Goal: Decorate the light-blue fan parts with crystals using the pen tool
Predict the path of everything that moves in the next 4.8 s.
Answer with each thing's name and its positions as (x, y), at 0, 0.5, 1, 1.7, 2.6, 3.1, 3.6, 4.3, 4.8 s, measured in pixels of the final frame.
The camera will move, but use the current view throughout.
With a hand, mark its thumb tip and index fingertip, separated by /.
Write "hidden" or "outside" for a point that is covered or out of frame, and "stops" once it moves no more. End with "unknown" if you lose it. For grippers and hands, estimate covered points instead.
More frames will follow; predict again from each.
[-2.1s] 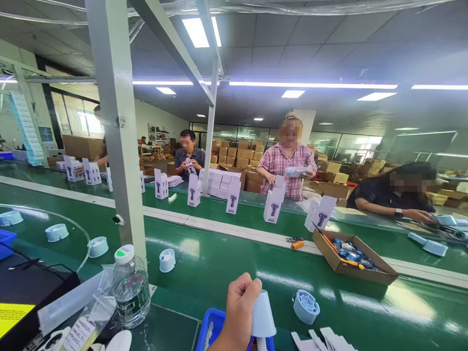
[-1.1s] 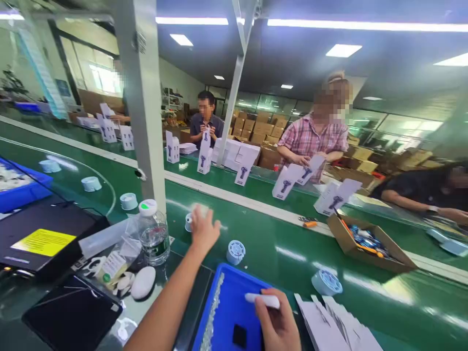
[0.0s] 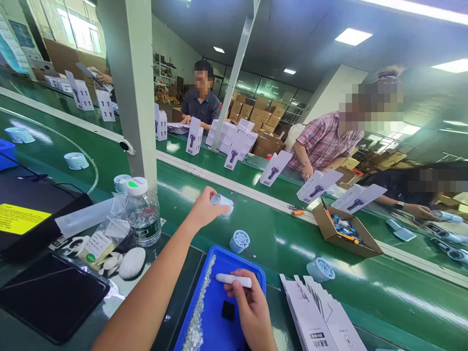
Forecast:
white crystal pick-up pen: (234, 280) (264, 287) (261, 286) (251, 289) (279, 276) (261, 268) (268, 272) (262, 275) (244, 273)
light-blue fan part: (222, 205) (229, 203) (239, 200) (248, 207) (306, 238) (409, 279) (456, 308) (261, 230) (258, 238)
left hand: (229, 206)/(217, 198) (232, 200)/(219, 194) (231, 191)/(228, 193) (234, 193)/(233, 198) (266, 229)/(259, 228) (278, 224)/(261, 236) (285, 228)/(266, 241) (237, 235)/(244, 225) (194, 208)/(182, 202)
right hand: (238, 280)/(234, 275) (263, 280)/(260, 286) (259, 279)/(257, 289) (247, 284)/(245, 292) (279, 281)/(276, 268) (264, 275)/(249, 270) (273, 279)/(254, 272) (261, 275)/(258, 275) (246, 274)/(241, 267)

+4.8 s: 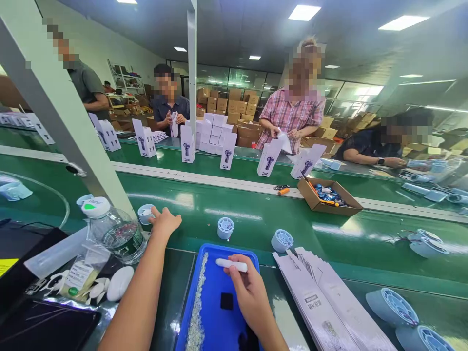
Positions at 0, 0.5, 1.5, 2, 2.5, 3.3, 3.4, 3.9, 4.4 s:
white crystal pick-up pen: (231, 264) (225, 268) (249, 270) (248, 273) (254, 267) (228, 287) (251, 272) (262, 259) (251, 272)
light-blue fan part: (147, 214) (172, 208) (191, 217) (200, 210) (203, 210) (210, 213) (217, 215) (237, 223) (248, 246)
left hand: (179, 215)/(166, 212) (187, 212)/(183, 218) (198, 212)/(194, 215) (205, 199)/(203, 202) (209, 197)/(207, 201) (215, 200)/(214, 205) (222, 203)/(221, 209) (243, 217)/(239, 218) (252, 221)/(238, 242)
right hand: (233, 265)/(228, 260) (227, 270)/(223, 263) (251, 270)/(246, 260) (249, 270)/(245, 265) (254, 267)/(251, 264) (231, 285)/(228, 283) (255, 273)/(254, 269) (262, 263)/(259, 253) (252, 276)/(240, 268)

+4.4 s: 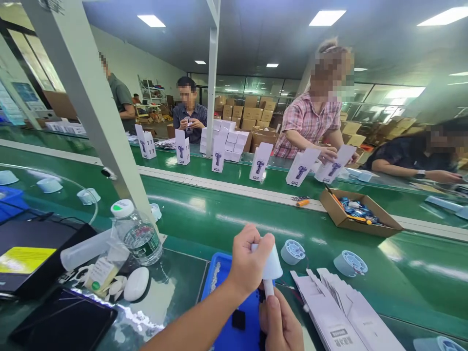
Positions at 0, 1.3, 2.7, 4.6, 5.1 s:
white crystal pick-up pen: (268, 289) (258, 294) (279, 285) hidden hidden
light-blue fan part: (268, 261) (277, 253) stops
light-blue fan part: (154, 212) (163, 216) (244, 231) (275, 253) (227, 224)
left hand: (271, 234)/(255, 254) (189, 217)/(178, 214) (253, 221)/(250, 226) (287, 252)/(273, 245) (230, 233)/(229, 221)
right hand: (269, 294)/(256, 282) (252, 291)/(253, 290) (279, 290)/(279, 282) unknown

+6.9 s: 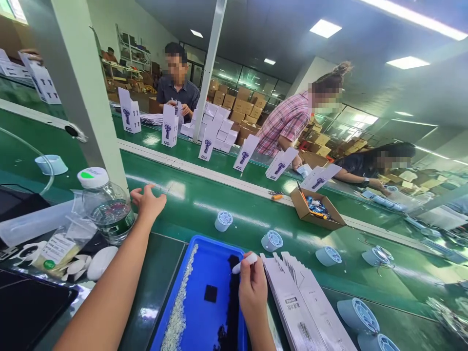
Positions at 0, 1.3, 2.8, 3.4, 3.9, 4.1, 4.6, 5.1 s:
white crystal pick-up pen: (245, 263) (244, 273) (238, 271) (232, 256) (217, 265) (215, 266) (220, 267) (219, 267)
light-blue fan part: hidden (178, 191) hidden (220, 208) (215, 222) stops
left hand: (164, 196)/(154, 187) (179, 198)/(176, 194) (252, 217)/(234, 237) (218, 216)/(213, 202) (208, 200)/(206, 203) (194, 195)/(192, 201) (194, 199)/(191, 204) (193, 201)/(190, 206)
right hand: (245, 259)/(241, 260) (249, 271)/(246, 267) (240, 273)/(225, 266) (236, 262)/(234, 252) (219, 263)/(215, 261) stops

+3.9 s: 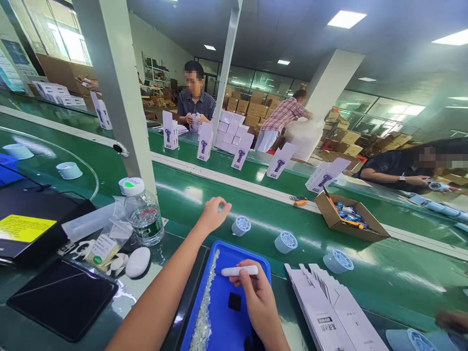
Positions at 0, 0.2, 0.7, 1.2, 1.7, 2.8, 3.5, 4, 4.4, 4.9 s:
white crystal pick-up pen: (240, 271) (238, 272) (244, 273) (242, 274) (278, 282) (298, 323) (294, 313) hidden hidden hidden
white printed fan packaging box: (331, 310) (331, 310) (331, 310) (331, 310) (331, 310) (331, 310) (332, 318) outside hidden hidden
left hand: (229, 205)/(227, 207) (215, 200)/(213, 206) (215, 204)/(213, 209) (214, 205)/(212, 210) (199, 200)/(197, 205) (195, 199)/(194, 201) (265, 212)/(253, 215) outside/(364, 242) unknown
right hand: (243, 269)/(238, 267) (241, 269)/(237, 267) (244, 270)/(241, 272) (243, 272)/(239, 270) (311, 233)/(311, 243) (383, 345)/outside (337, 281)/(343, 285) outside unknown

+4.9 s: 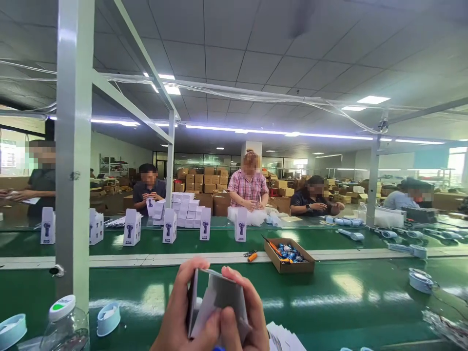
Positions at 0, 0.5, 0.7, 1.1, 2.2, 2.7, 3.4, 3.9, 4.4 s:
light-blue fan part: (108, 318) (108, 318) (108, 318) (108, 318) (108, 318) (108, 318) (149, 304) (166, 282) (181, 285)
white printed fan packaging box: (217, 304) (204, 303) (214, 284) (208, 296) (197, 288) (222, 227) stops
left hand: (213, 309)/(204, 268) (203, 275)/(208, 261) (211, 303)/(223, 290) (211, 294)/(219, 274) (160, 264)/(163, 264) (153, 281)/(155, 282) (157, 310)/(155, 316) (174, 280)/(174, 279) (191, 282)/(190, 288)
right hand: (228, 310)/(232, 279) (242, 308)/(220, 270) (226, 295)/(230, 272) (227, 293)/(214, 290) (211, 285)/(215, 281) (227, 268)/(227, 266) (265, 290)/(262, 312) (259, 307)/(259, 316) (226, 335)/(228, 328)

